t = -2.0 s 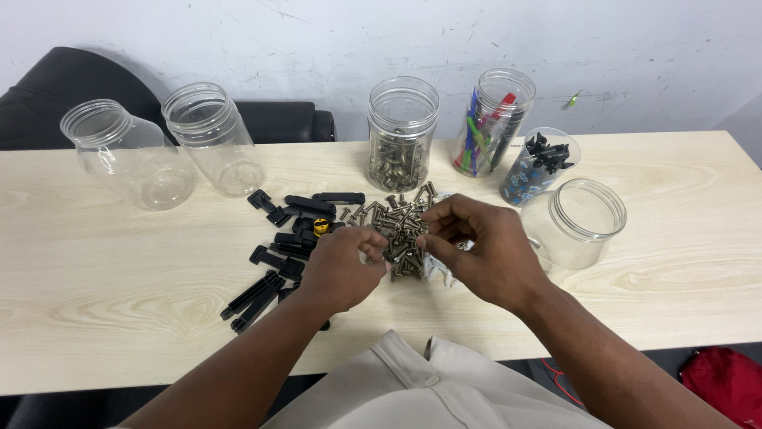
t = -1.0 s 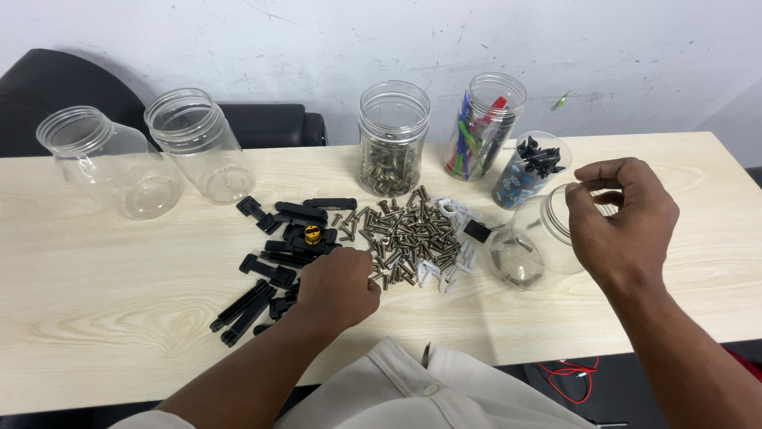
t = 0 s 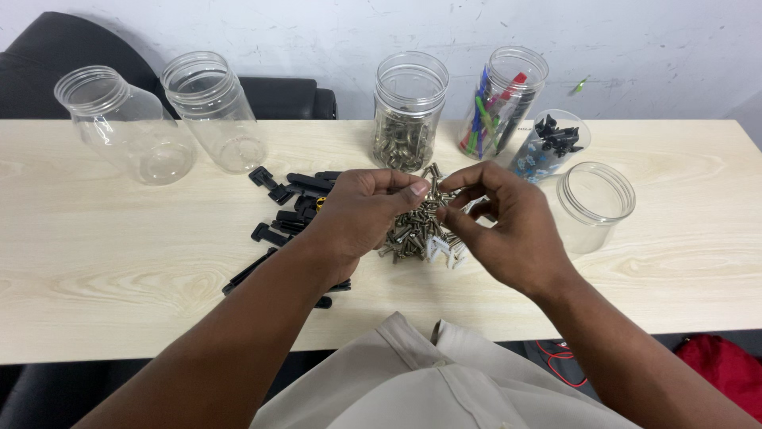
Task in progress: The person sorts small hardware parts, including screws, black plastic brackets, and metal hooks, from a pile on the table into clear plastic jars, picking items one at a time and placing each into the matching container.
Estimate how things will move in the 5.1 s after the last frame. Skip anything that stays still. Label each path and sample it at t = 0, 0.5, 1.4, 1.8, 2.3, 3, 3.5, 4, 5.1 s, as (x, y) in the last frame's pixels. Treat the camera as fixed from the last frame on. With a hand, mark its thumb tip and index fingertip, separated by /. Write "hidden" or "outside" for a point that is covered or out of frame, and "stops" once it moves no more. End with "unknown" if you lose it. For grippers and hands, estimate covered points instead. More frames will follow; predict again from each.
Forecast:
silver screw: (425, 181) (428, 211) hidden hidden hidden hidden hidden hidden hidden
silver screw: (348, 194) (348, 194) (348, 194) hidden hidden (359, 179) (409, 192) (522, 157) hidden
left hand: (425, 187)/(428, 197) (423, 198)/(422, 208) (351, 252)/(349, 243) (344, 192)/(338, 184) (342, 199)/(339, 188) (372, 192)/(365, 173) (411, 197)/(403, 188) (398, 203)/(390, 199) (349, 228)/(351, 209)
right hand: (443, 213)/(447, 189) (427, 226)/(428, 206) (599, 176)/(608, 166) (580, 180)/(589, 181) (582, 183)/(588, 180) (490, 176)/(498, 169) (411, 212)/(420, 201) (509, 168)/(522, 155) (579, 178)/(573, 180)

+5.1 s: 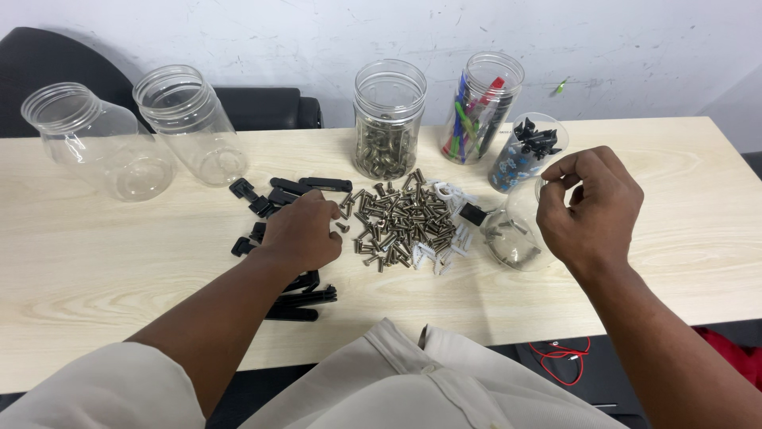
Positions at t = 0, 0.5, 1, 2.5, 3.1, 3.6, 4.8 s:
silver screw: (342, 226) hidden hidden (426, 194) hidden hidden hidden
left hand: (334, 238)/(335, 219) (340, 242)/(338, 238) (342, 228)/(340, 229) (386, 213)/(384, 213) (346, 215)/(341, 202) (350, 224)/(343, 212) (377, 212)/(378, 210)
right hand: (558, 181)/(552, 183) (557, 182)/(550, 182) (553, 178)/(550, 176) (430, 204)/(438, 198) (561, 163)/(565, 161) (540, 169)/(548, 169) (433, 209)/(435, 195)

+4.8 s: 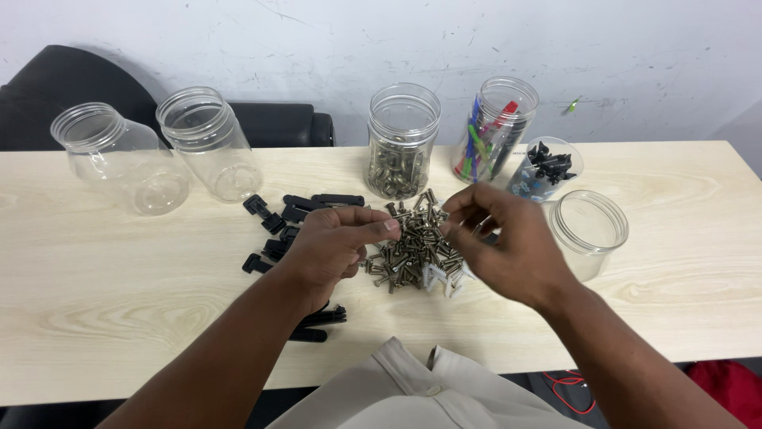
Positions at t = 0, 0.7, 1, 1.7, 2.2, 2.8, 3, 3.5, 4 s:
silver screw: (394, 220) (410, 229) (460, 202) hidden hidden hidden hidden hidden hidden
silver screw: hidden hidden hidden hidden hidden (374, 230) (389, 228) (395, 232) (443, 216)
left hand: (391, 229)/(392, 227) (402, 242)/(409, 242) (375, 242)/(365, 225) (359, 246)/(354, 241) (353, 244)/(359, 237) (378, 237)/(369, 231) (394, 234)/(383, 226) (412, 239)/(407, 220) (399, 228)/(396, 213)
right hand: (447, 228)/(449, 215) (412, 245)/(417, 230) (458, 213)/(464, 198) (582, 189)/(589, 185) (572, 195)/(573, 190) (529, 196)/(527, 191) (454, 211)/(459, 206) (409, 239)/(410, 239) (433, 219)/(440, 219)

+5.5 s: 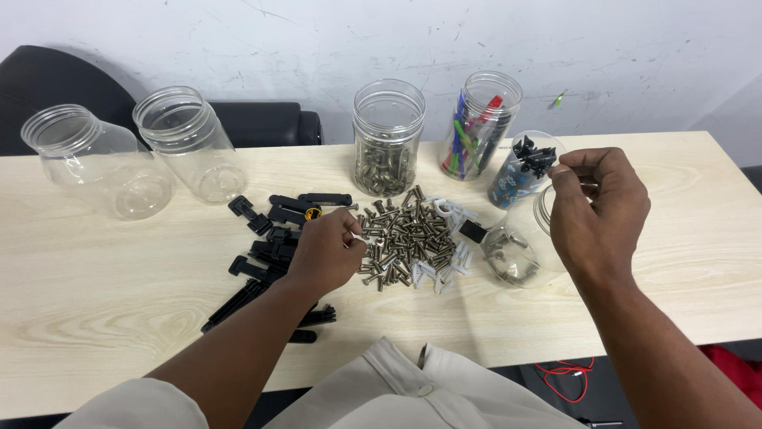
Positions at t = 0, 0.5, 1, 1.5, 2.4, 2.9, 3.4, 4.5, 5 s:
silver screw: (363, 240) (365, 218) (371, 237) (409, 241) hidden hidden hidden hidden hidden
left hand: (361, 244)/(357, 235) (371, 222)/(352, 208) (384, 242)/(382, 235) (407, 240)/(406, 245) (354, 260)/(349, 229) (347, 265)/(347, 268) (356, 255)/(362, 247) (339, 271)/(339, 266) (346, 277)/(350, 264)
right hand: (562, 168)/(565, 166) (532, 169)/(531, 171) (413, 250)/(416, 232) (403, 255)/(405, 245) (569, 178)/(580, 174) (559, 184)/(564, 183) (556, 184)/(561, 182) stops

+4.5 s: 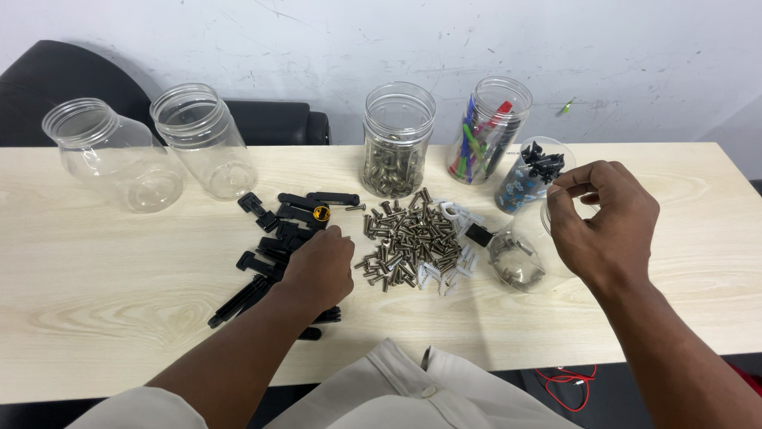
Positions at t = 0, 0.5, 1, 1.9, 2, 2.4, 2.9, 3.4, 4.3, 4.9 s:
silver screw: hidden hidden hidden (405, 231) (413, 224) (409, 225) (436, 203) (564, 195) hidden hidden
silver screw: hidden hidden hidden hidden hidden hidden hidden (339, 228) (346, 230) (362, 211)
left hand: (342, 269)/(342, 265) (349, 276)/(353, 263) (364, 268)/(360, 264) (409, 240)/(399, 236) (418, 236)/(408, 227) (415, 233)/(408, 222) (369, 245)/(362, 252) (336, 274)/(334, 261) (341, 237)/(336, 240) (368, 211)/(363, 230)
right hand: (556, 191)/(561, 189) (556, 192)/(561, 190) (557, 193)/(560, 188) (476, 210)/(481, 200) (449, 225)/(451, 209) (409, 235)/(412, 222) (438, 212)/(445, 206) (577, 185)/(582, 177) (558, 202)/(557, 201) (487, 205)/(486, 202)

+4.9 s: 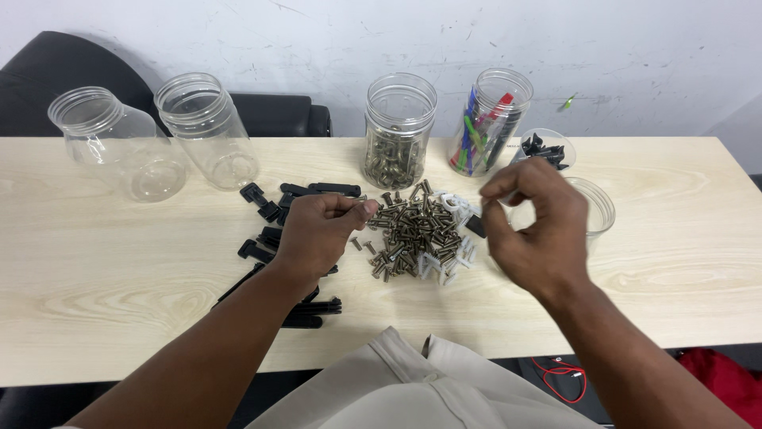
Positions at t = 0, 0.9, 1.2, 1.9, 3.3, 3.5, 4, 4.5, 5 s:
silver screw: (368, 204) (396, 202) (468, 174) hidden hidden hidden hidden hidden hidden
silver screw: (360, 197) (360, 197) (360, 197) hidden (361, 206) (358, 211) (409, 216) (412, 222) (547, 181)
left hand: (374, 203)/(369, 223) (385, 200)/(390, 201) (366, 246)/(360, 243) (358, 216)/(366, 203) (365, 211)/(364, 193) (364, 217)/(362, 204) (406, 226)/(405, 214) (414, 228)/(409, 218) (359, 257)/(355, 260)
right hand: (493, 198)/(492, 196) (405, 216)/(404, 197) (462, 184)/(475, 169) (574, 186)/(584, 186) (552, 189)/(560, 191) (552, 189)/(558, 190) (432, 223)/(432, 201) (422, 239)/(419, 223) (540, 186)/(549, 175)

